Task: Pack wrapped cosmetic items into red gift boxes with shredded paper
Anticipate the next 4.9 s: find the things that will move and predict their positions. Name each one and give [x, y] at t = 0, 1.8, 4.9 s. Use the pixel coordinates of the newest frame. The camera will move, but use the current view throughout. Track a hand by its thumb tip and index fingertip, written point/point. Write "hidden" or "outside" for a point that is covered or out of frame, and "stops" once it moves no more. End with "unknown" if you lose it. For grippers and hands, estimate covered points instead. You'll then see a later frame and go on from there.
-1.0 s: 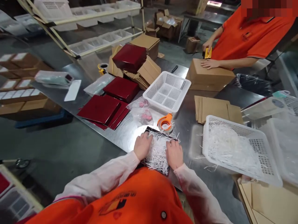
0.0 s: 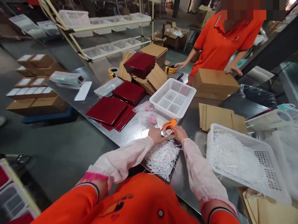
open dark red gift box: [162, 158] [164, 154] [157, 146]
bed of white shredded paper: [162, 157] [164, 153] [160, 142]
left hand: [168, 140]/[159, 134] [151, 143]/[153, 141] [138, 165]/[152, 156]
right hand: [175, 134]/[170, 128] [175, 165]/[180, 158] [172, 172]/[170, 171]

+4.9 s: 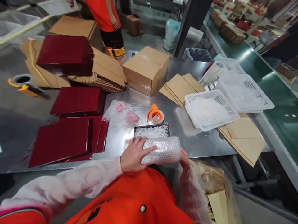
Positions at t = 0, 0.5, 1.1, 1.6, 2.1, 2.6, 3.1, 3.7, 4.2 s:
bed of white shredded paper: [152, 132] [152, 132] [152, 132] [152, 132] [152, 132] [152, 132] [155, 129] [156, 128] [154, 126]
bubble-wrapped cylindrical cosmetic: [159, 151] [158, 147] [158, 145] [153, 144] [155, 144] [154, 144] [155, 142] [156, 139] [153, 139]
left hand: [148, 163]/[156, 147] [154, 161]/[159, 144] [155, 157]/[159, 141] [166, 151]/[171, 137] [162, 151]/[171, 143] [165, 152]/[171, 149] [141, 137]/[143, 134] [145, 144]/[143, 138] [136, 149]/[141, 143]

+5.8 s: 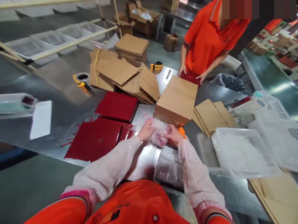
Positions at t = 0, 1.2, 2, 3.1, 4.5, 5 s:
pink cosmetic in clear bag: [159, 135] [182, 156] [177, 157] [180, 162] stops
handful of white shredded paper: hidden hidden hidden hidden [277, 143] [272, 147]
right hand: [161, 138]/[165, 128] [184, 162]/[185, 160] [185, 157]/[183, 152] [213, 164]/[208, 161] [242, 167]/[243, 157] [253, 151]/[249, 149]

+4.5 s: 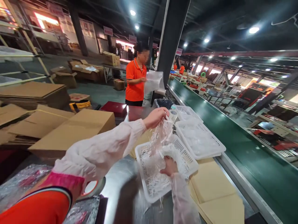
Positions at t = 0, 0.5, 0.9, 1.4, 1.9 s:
handful of white shredded paper: [161, 136] [157, 141] [108, 174] [62, 211] [66, 208]
left hand: [165, 117]/[166, 115] [152, 130]/[152, 129] [79, 173]/[79, 174] outside/[36, 211] [37, 218]/[42, 220]
right hand: [163, 172]/[164, 160] [155, 151]/[155, 150] unknown

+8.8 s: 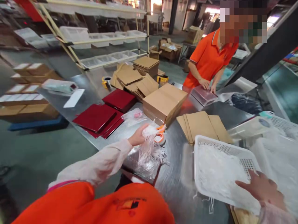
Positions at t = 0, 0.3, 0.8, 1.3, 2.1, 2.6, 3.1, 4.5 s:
handful of white shredded paper: hidden [157, 155] [157, 155] [154, 153] [152, 151] [146, 149] [145, 147] [149, 151]
small tuft of white shredded paper: hidden [154, 150] [148, 147] [147, 147] [147, 146] [144, 146] [145, 145] [149, 149]

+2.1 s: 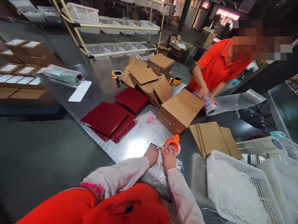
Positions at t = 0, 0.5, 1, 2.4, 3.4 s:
handful of white shredded paper: [162, 160] [158, 160] [160, 159] [163, 163] [171, 177]
small tuft of white shredded paper: [161, 157] [159, 158] [159, 157] [164, 162] [173, 175]
left hand: [157, 155]/[157, 153] [149, 154]/[151, 156] [149, 152]/[153, 143] [155, 163]/[157, 162] [184, 173]/[177, 163]
right hand: [164, 154]/[160, 148] [167, 160]/[164, 156] [173, 164]/[169, 154] [172, 170]/[169, 170] [169, 194]/[175, 182]

